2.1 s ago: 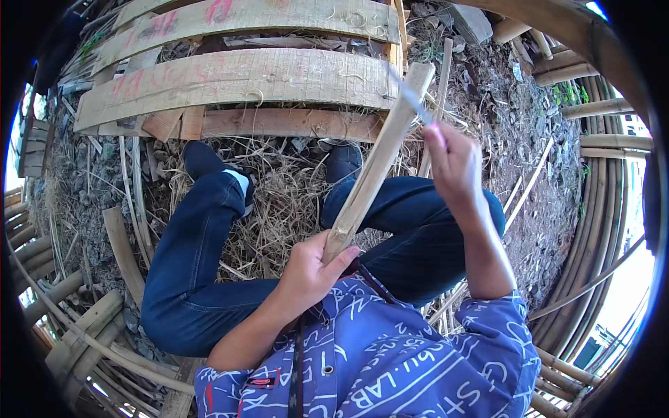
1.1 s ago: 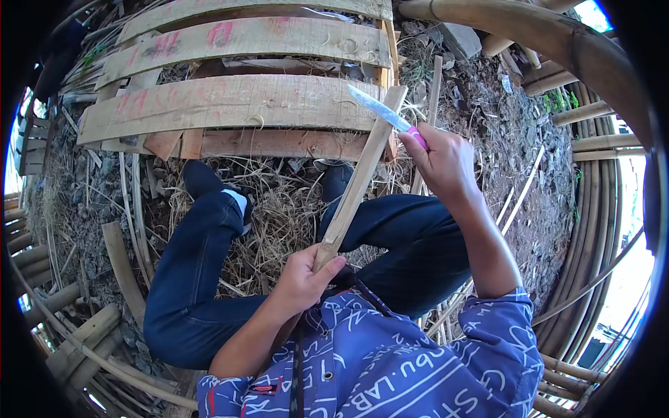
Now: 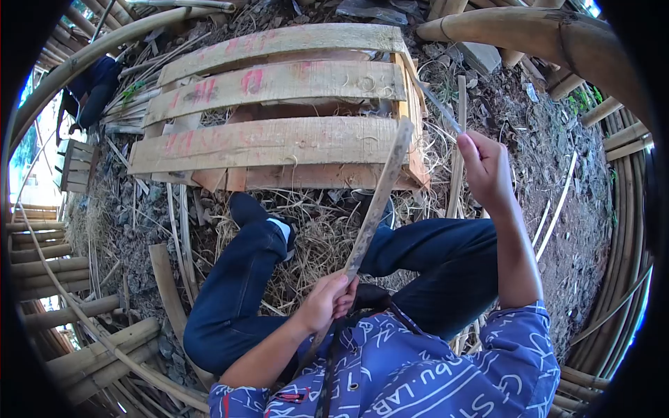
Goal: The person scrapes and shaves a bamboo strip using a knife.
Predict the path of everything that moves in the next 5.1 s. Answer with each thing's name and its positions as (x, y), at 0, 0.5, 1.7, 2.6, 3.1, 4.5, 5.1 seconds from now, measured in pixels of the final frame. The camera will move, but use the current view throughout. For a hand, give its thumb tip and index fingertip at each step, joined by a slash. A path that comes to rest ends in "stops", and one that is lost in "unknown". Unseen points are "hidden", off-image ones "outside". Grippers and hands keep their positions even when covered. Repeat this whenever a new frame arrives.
flat bamboo strip: (364, 240) (359, 255) (360, 254) (358, 252) (362, 254) (340, 219) (358, 231)
knife with pink handle: (455, 125) (447, 168) (379, 235) (389, 197) (430, 141) (373, 203) (374, 226)
left hand: (345, 270)/(352, 288) (347, 276)/(354, 290) (363, 276)/(358, 274) (360, 271)/(354, 273) (365, 275)/(358, 277) (348, 243)/(347, 247) (363, 256)/(361, 249)
right hand: (457, 132)/(463, 151) (444, 172)/(450, 193) (374, 246)/(402, 243) (385, 210)/(413, 205) (432, 153)/(443, 156) (368, 216)/(392, 223) (374, 235)/(400, 236)

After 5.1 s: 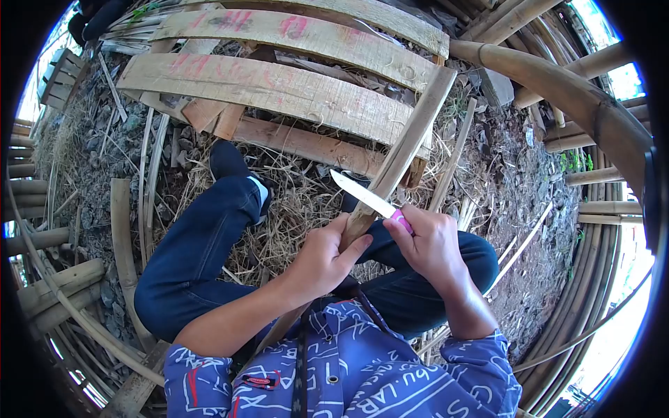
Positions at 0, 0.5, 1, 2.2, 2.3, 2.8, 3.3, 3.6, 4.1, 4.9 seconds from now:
flat bamboo strip: (366, 211) (367, 218) (377, 224) (361, 216) (363, 216) (383, 240) (368, 226) (365, 227) (373, 241) (346, 212)
knife with pink handle: (387, 210) (390, 210) (439, 152) (493, 135) (452, 149) (502, 125) (444, 155) (445, 147) (483, 119) (496, 132)
left hand: (367, 238)/(362, 230) (370, 239)/(359, 232) (373, 252)/(361, 247) (352, 254)/(351, 245) (355, 252)/(352, 244) (370, 276)/(360, 269) (359, 265)/(348, 261) (357, 264)/(347, 261) (360, 274)/(355, 263) (346, 240)/(338, 249)
right hand: (387, 219)/(408, 227) (390, 217)/(414, 221) (432, 164)/(449, 179) (494, 143)/(485, 158) (459, 157)/(462, 168) (498, 130)/(499, 151) (451, 162)/(461, 177) (450, 153)/(462, 168) (487, 127)/(484, 140) (499, 138)/(493, 153)

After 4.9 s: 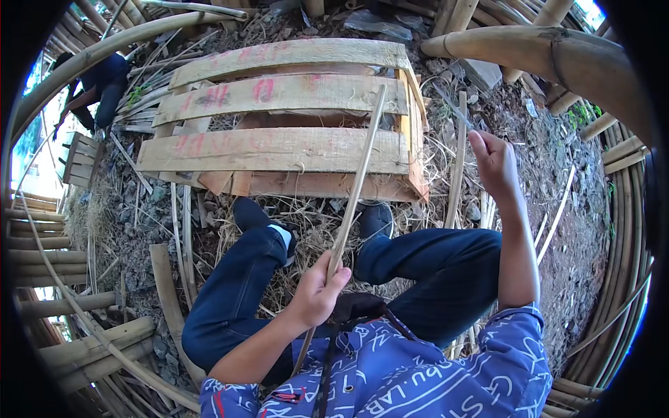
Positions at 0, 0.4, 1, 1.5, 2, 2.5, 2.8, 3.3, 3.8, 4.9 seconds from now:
flat bamboo strip: (341, 240) (355, 236) (357, 246) (358, 246) (357, 248) (362, 244) (363, 245) (361, 246) (361, 252) (368, 251)
knife with pink handle: (467, 123) (455, 129) (453, 132) (449, 133) (444, 136) (373, 235) (373, 234) (375, 229) (442, 158) (423, 159)
left hand: (345, 265)/(340, 274) (351, 257)/(350, 265) (361, 267)/(356, 264) (360, 270)/(362, 266) (353, 265)/(360, 274) (356, 264)/(359, 273) (358, 266)/(360, 267) (356, 263)/(360, 263) (355, 271)/(356, 278) (359, 273)/(360, 280)
right hand: (470, 129)/(474, 145) (459, 136)/(462, 147) (454, 137)/(460, 153) (450, 138)/(459, 156) (447, 140)/(457, 161) (372, 245)/(397, 243) (369, 245)/(396, 240) (371, 240)/(397, 233) (441, 169)/(450, 179) (419, 172)/(435, 181)

